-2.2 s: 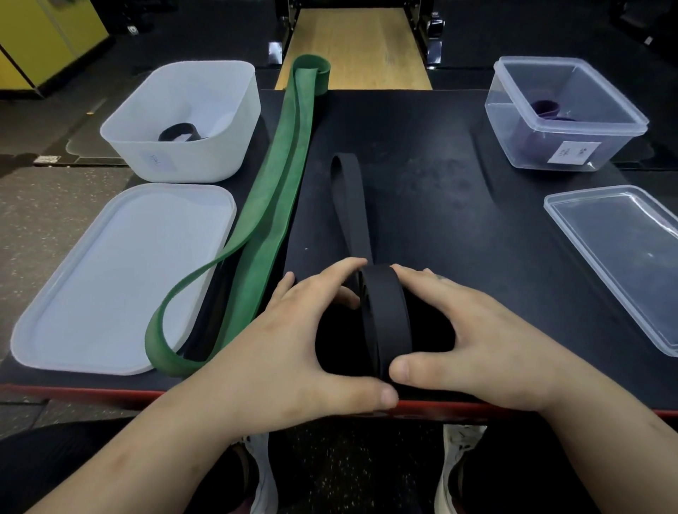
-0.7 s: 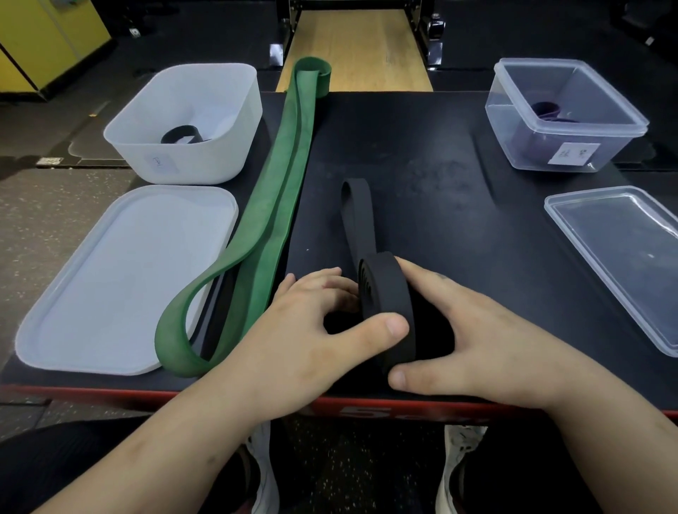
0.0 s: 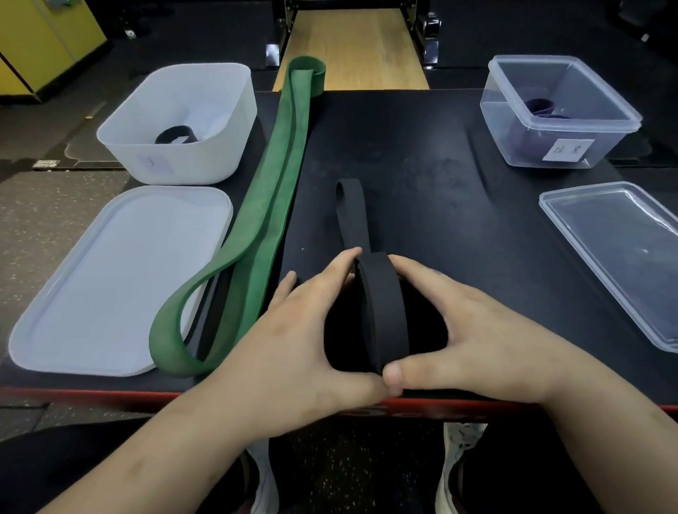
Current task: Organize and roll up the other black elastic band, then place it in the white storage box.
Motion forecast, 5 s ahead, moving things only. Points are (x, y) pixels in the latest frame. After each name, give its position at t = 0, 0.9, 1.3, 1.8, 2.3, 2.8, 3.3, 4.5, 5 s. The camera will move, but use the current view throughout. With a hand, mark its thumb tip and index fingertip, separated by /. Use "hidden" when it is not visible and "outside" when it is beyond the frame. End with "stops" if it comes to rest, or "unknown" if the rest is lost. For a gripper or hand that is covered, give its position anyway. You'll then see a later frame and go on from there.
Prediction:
black elastic band: (381, 302) (382, 310) (384, 293) (384, 286) (379, 245) (372, 229) (366, 220) (380, 253) (350, 195)
right hand: (384, 382)/(365, 260) (401, 421)/(371, 263) (393, 365)/(361, 269) (387, 329)/(374, 252) (384, 263)/(375, 211) (371, 245)/(357, 212) (374, 195)/(363, 201) (361, 299)/(370, 208) (330, 236)/(341, 147)

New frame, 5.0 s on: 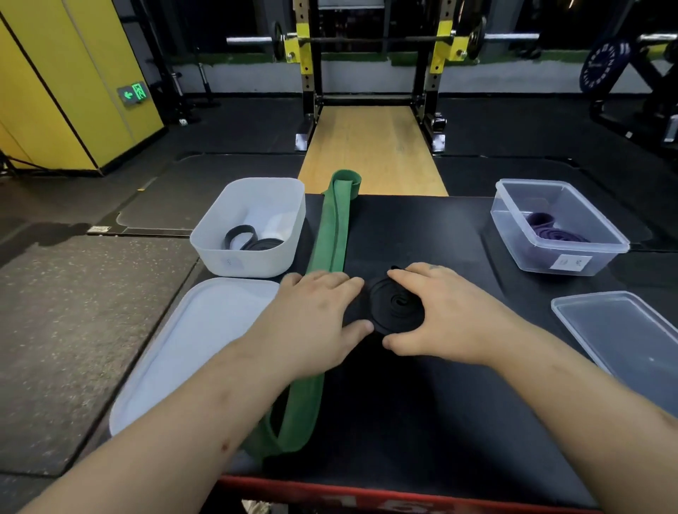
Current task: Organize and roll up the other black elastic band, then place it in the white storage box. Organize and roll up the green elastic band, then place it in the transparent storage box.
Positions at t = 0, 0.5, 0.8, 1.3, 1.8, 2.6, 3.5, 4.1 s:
black elastic band: (395, 305) (281, 211) (257, 206) (263, 216) (264, 218) (270, 219) stops
green elastic band: (325, 263) (325, 263) (325, 263) (325, 263) (325, 263) (325, 263) (315, 308) (346, 331)
left hand: (374, 317)/(365, 271) (249, 238)/(245, 244) (254, 247)/(254, 247) (250, 245)/(255, 259) (253, 245)/(255, 262) (258, 250)/(268, 239) (296, 390)/(279, 359) (349, 412)/(362, 433)
right hand: (382, 343)/(386, 264) (274, 237)/(287, 204) (253, 221)/(273, 202) (253, 223)/(273, 205) (252, 226)/(270, 213) (277, 207)/(289, 200) (324, 424)/(314, 390) (382, 434)/(380, 470)

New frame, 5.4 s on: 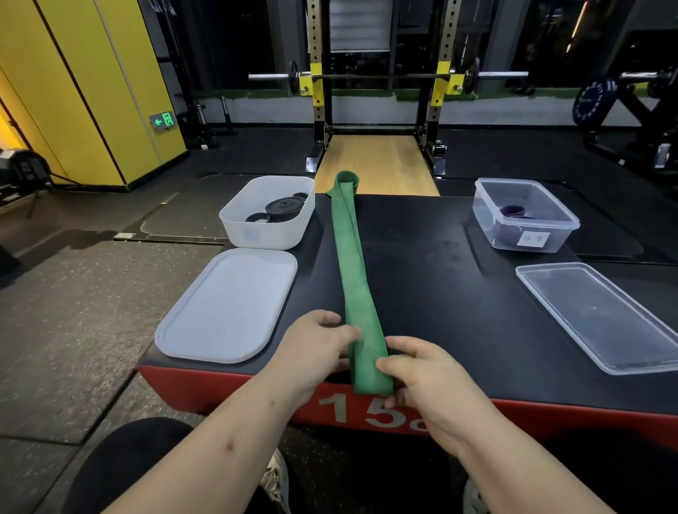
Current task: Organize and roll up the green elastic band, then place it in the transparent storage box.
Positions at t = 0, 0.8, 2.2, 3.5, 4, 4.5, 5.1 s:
green elastic band: (355, 281) (355, 284) (375, 284) (374, 264) (374, 264) (376, 259) (376, 254)
left hand: (362, 331)/(345, 316) (350, 312)/(350, 293) (360, 258)/(356, 256) (359, 235)/(361, 221) (362, 237)/(366, 225) stops
right hand: (378, 364)/(374, 344) (358, 250)/(358, 256) (374, 255)/(372, 233) (362, 173)/(362, 181) (380, 184)/(381, 187) (379, 164)/(369, 164) (386, 149)/(373, 151)

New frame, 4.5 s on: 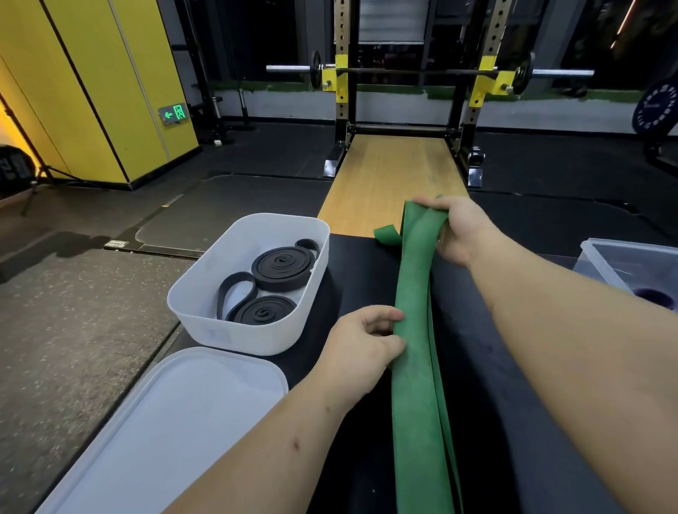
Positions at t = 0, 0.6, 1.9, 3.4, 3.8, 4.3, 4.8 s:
green elastic band: (415, 350) (416, 344) (420, 361) (458, 512) outside outside outside
left hand: (400, 345)/(406, 321) (400, 347)/(409, 323) (406, 345)/(409, 325) outside outside/(437, 511) outside/(448, 508) outside
right hand: (430, 206)/(414, 205) (446, 186)/(424, 187) (403, 269)/(417, 272) outside outside outside outside

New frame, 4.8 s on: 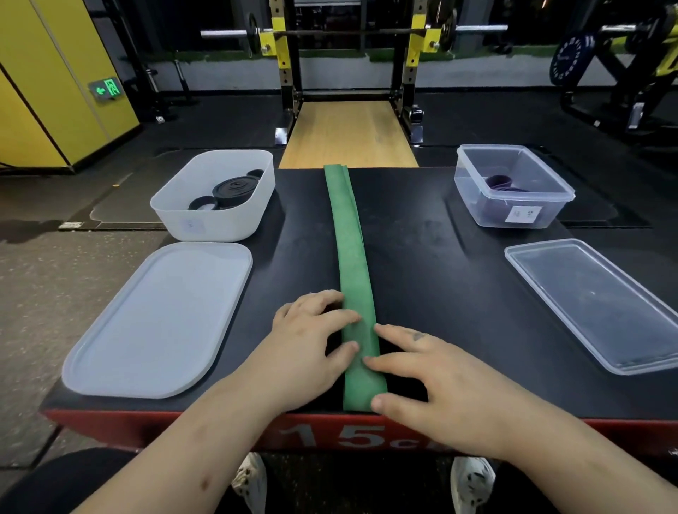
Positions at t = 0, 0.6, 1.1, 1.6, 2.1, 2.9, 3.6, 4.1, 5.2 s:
green elastic band: (355, 276) (355, 284) (351, 287) (350, 278) (350, 277) (351, 275) (350, 267) (350, 266) (352, 257)
left hand: (361, 341)/(366, 313) (364, 427)/(363, 402) (361, 419)/(351, 396) (361, 390)/(357, 393) (359, 367)/(355, 374) (359, 393)/(355, 362) (356, 353)/(359, 349) (354, 338)/(354, 342) (356, 331)/(356, 307)
right hand: (373, 403)/(356, 352) (375, 418)/(375, 387) (371, 420)/(372, 408) (370, 398)/(372, 393) (366, 370)/(367, 373) (363, 382)/(355, 366) (367, 352)/(351, 345) (366, 365)/(362, 338) (364, 341)/(359, 309)

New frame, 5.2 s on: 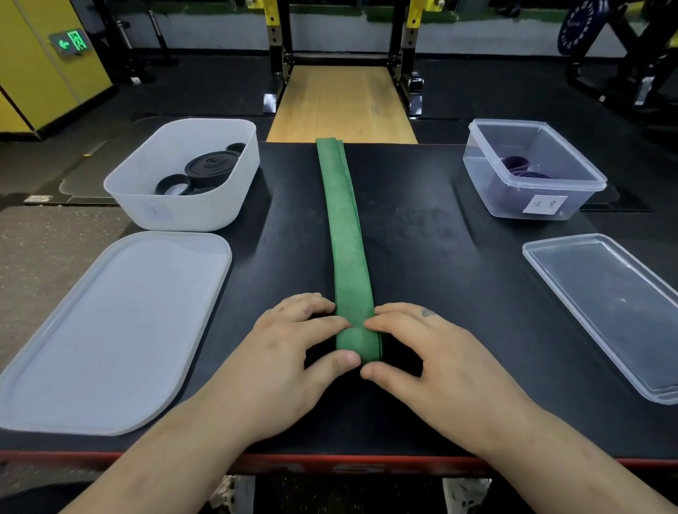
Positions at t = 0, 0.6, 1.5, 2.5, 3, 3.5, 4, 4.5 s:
green elastic band: (350, 260) (351, 258) (346, 256) (357, 302) (356, 295) (354, 289) (351, 281) (351, 274)
left hand: (355, 355)/(353, 317) (355, 351)/(354, 309) (351, 325)/(350, 298) (365, 389)/(366, 373) (371, 410)/(362, 343) (368, 393)/(367, 338) (361, 364)/(355, 323) (356, 342)/(355, 315)
right hand: (364, 367)/(358, 322) (367, 344)/(359, 306) (365, 344)/(358, 295) (383, 412)/(374, 354) (384, 389)/(376, 345) (383, 379)/(371, 328) (378, 395)/(368, 318) (370, 374)/(364, 307)

